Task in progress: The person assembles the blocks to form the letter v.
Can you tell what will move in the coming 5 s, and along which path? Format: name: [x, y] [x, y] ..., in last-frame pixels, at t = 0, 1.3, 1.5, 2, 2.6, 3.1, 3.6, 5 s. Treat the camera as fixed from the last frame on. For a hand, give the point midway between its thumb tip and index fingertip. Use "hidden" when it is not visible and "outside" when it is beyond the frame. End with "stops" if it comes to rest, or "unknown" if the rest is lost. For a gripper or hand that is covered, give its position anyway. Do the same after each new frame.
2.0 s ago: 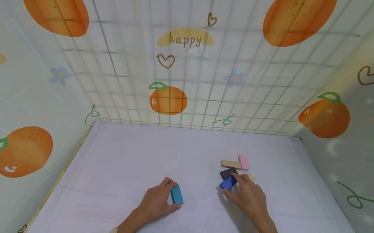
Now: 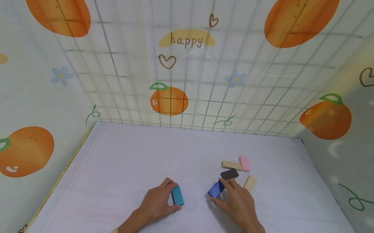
teal block: [178, 195] [177, 195] [177, 195] [178, 195] [178, 195] [180, 198] [183, 200] [185, 203]
dark blue block: [216, 190] [209, 193] [208, 195] [206, 196] [204, 199] [202, 200] [200, 203] [198, 207]
left hand: [192, 193] [192, 193] [192, 193] [192, 193] [192, 193] [195, 196] [197, 197] [199, 200]
right hand: [226, 186] [219, 190] [218, 191] [216, 192] [214, 195] [212, 197] [210, 201] [208, 205]

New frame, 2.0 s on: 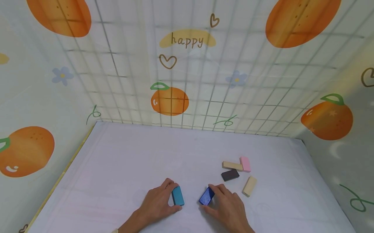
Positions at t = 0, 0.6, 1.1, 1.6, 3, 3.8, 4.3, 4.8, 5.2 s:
teal block: [178, 195] [178, 196] [181, 199] [183, 200] [185, 203] stops
dark blue block: [206, 197] [204, 199] [203, 201] [201, 204] [199, 208] stops
left hand: [193, 194] [193, 193] [196, 196] [198, 198] [199, 200] stops
right hand: [216, 193] [214, 195] [212, 198] [210, 201] [208, 205] stops

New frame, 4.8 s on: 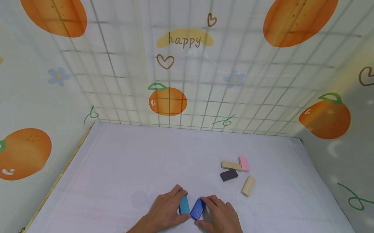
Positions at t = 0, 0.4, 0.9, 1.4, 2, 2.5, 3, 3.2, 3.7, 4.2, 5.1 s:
left hand: [201, 201] [201, 201] [202, 199] [207, 203] [210, 205] stops
right hand: [209, 207] [209, 207] [211, 207] [219, 204] [231, 199] [237, 196] [243, 193] [244, 193] [248, 191] [252, 187] [253, 187]

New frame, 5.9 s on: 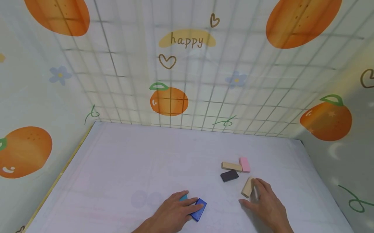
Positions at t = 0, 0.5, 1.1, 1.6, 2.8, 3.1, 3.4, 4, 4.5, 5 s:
plain wooden block: [248, 187] [248, 187] [249, 187] [249, 187] [241, 186] [238, 187] [234, 187] [229, 186] [224, 185] [220, 185]
right hand: [255, 186] [256, 186] [257, 184] [257, 184] [250, 185] [247, 185] [243, 185] [238, 185] [234, 183] [230, 183]

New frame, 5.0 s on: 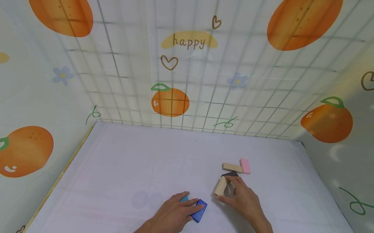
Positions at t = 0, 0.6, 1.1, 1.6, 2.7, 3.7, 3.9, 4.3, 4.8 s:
plain wooden block: [221, 186] [218, 186] [214, 186] [210, 189] [208, 192] stops
right hand: [231, 184] [228, 184] [224, 184] [221, 186] stops

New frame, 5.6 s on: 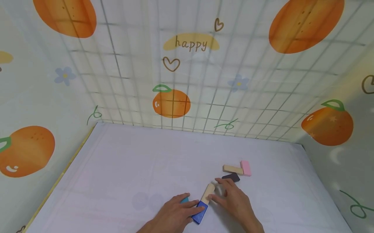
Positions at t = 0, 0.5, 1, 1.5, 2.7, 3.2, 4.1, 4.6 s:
right hand: [223, 184] [234, 178] [240, 178] [242, 179] [242, 178] stops

